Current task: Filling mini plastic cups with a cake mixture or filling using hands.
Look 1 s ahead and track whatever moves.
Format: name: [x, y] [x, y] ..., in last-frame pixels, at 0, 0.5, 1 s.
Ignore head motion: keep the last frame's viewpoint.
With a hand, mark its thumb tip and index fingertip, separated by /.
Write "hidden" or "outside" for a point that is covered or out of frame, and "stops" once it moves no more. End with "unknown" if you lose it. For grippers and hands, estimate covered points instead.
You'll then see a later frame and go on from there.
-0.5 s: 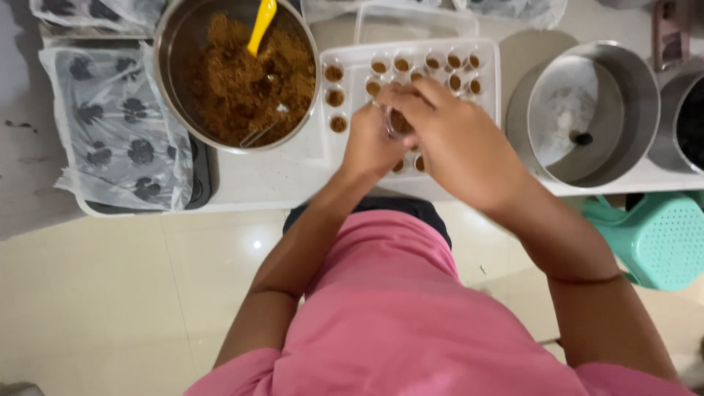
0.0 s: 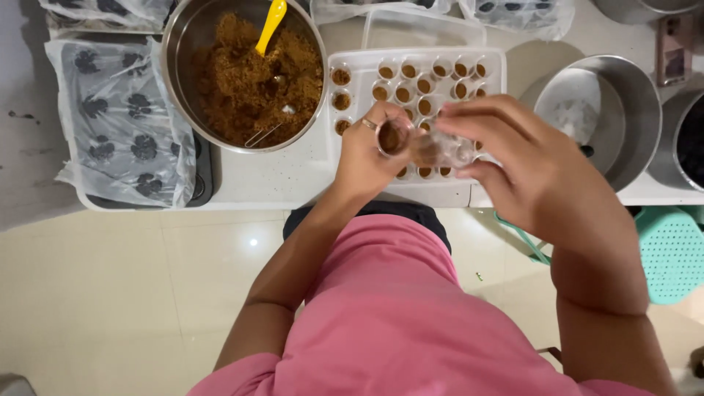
mini plastic cup with brown filling: [391, 137] [425, 145] [393, 122]
clear plastic tamping cup: [442, 147] [438, 143] [472, 109]
left hand: [423, 139]/[407, 123] [448, 149]/[436, 110] [406, 141]/[409, 108]
right hand: [462, 165]/[442, 123] [452, 162]/[425, 124] [473, 141]/[477, 84]

